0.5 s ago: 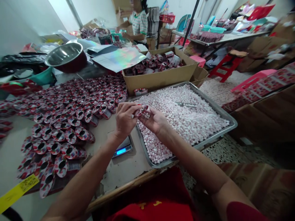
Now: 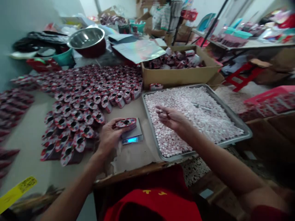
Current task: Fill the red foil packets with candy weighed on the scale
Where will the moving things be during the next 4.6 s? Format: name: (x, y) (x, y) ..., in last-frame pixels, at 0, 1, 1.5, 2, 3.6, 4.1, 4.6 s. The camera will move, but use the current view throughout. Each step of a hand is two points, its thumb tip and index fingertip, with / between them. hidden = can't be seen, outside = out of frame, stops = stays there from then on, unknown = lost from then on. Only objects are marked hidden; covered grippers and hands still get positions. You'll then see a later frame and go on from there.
red foil packet: (126, 124) (123, 125) (128, 122) (150, 110) (125, 126) (128, 125) outside
handful of pale pink candies: (161, 113) (146, 114) hidden hidden hidden hidden hidden
left hand: (131, 127)/(124, 120) (112, 127)/(105, 112) (131, 124)/(130, 118) (146, 110)/(148, 106) (106, 122)/(98, 111) (129, 130)/(126, 116) outside
right hand: (157, 109)/(158, 107) (142, 112)/(141, 110) (160, 103)/(160, 97) (155, 107)/(153, 104) (131, 115)/(132, 115) (130, 111)/(130, 109) unknown

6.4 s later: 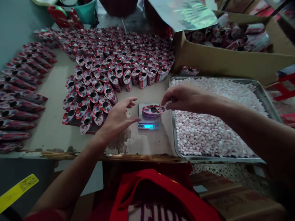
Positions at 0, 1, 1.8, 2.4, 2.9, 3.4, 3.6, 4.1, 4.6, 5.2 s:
red foil packet: (153, 111) (153, 111) (153, 111) (153, 111) (153, 111) (154, 111) (156, 111) (152, 111) (9, 54) hidden
left hand: (141, 118)/(137, 100) (138, 113)/(134, 100) (143, 110)/(140, 97) (137, 112)/(135, 100) (143, 110)/(142, 104) (150, 109)/(149, 108) (157, 108)/(154, 106) (151, 113)/(148, 97) (29, 66)/(19, 52) (35, 87)/(33, 82)
right hand: (167, 106)/(163, 108) (170, 98)/(165, 98) (196, 107)/(196, 109) (157, 106)/(154, 109) (172, 92)/(176, 93) (174, 100)/(175, 104) (172, 98)/(173, 102) (160, 94)/(155, 93) (128, 105)/(126, 102) (115, 106)/(118, 111)

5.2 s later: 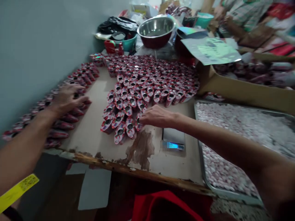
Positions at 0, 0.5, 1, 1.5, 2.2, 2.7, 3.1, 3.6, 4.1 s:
red foil packet: (140, 120) (179, 128) (179, 128) (179, 128) (179, 128) (179, 128) (179, 128) (183, 127) (180, 129)
red foil packet: (130, 128) (130, 128) (130, 128) (152, 115) (160, 119) stops
red foil packet: (119, 133) (119, 133) (119, 132) (143, 116) hidden hidden hidden (144, 119) (144, 119)
bunch of red foil packets: (114, 120) (114, 120) (114, 117) (122, 108) stops
right hand: (147, 120)/(148, 125) (185, 126)/(188, 127) (206, 127)/(203, 125) (204, 132)/(201, 127) (193, 125)/(187, 127) unknown

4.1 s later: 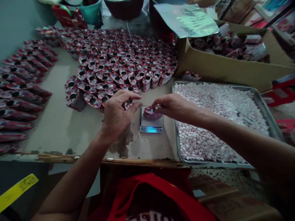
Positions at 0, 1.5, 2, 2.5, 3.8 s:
red foil packet: (153, 113) (20, 90) (35, 79) hidden hidden
left hand: (141, 103)/(142, 99) (32, 93)/(22, 82) (44, 78)/(44, 76) (77, 98)/(76, 87) (135, 109)/(138, 101)
right hand: (155, 111)/(152, 110) (140, 93)/(134, 94) unknown

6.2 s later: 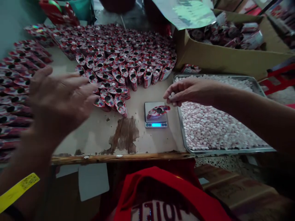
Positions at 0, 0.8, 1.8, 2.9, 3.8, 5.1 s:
red foil packet: (158, 112) (158, 112) (156, 112) (159, 111) (52, 109) hidden
left hand: (107, 104)/(105, 93) (140, 112)/(142, 99) (149, 120)/(150, 107) (155, 117)/(155, 104) (64, 110)/(56, 100) (116, 104)/(114, 90)
right hand: (165, 100)/(164, 101) (162, 106)/(157, 110) (161, 107)/(154, 107) (198, 109)/(197, 109) (132, 107)/(127, 107) (173, 99)/(173, 100)

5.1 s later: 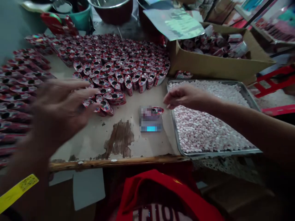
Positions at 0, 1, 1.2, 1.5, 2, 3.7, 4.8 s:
red foil packet: (153, 112) (153, 112) (152, 112) (152, 113) (152, 113) (187, 94) (151, 113)
handful of pale pink candies: hidden hidden hidden hidden hidden (190, 108) (167, 108)
left hand: (110, 110)/(109, 97) (145, 117)/(143, 103) (150, 118)/(150, 105) (149, 113)/(145, 100) (145, 114)/(144, 100) (186, 99)/(180, 91) (124, 114)/(117, 104)
right hand: (165, 104)/(165, 106) (165, 105)/(158, 103) (192, 97)/(193, 98) (178, 100)/(177, 97) unknown

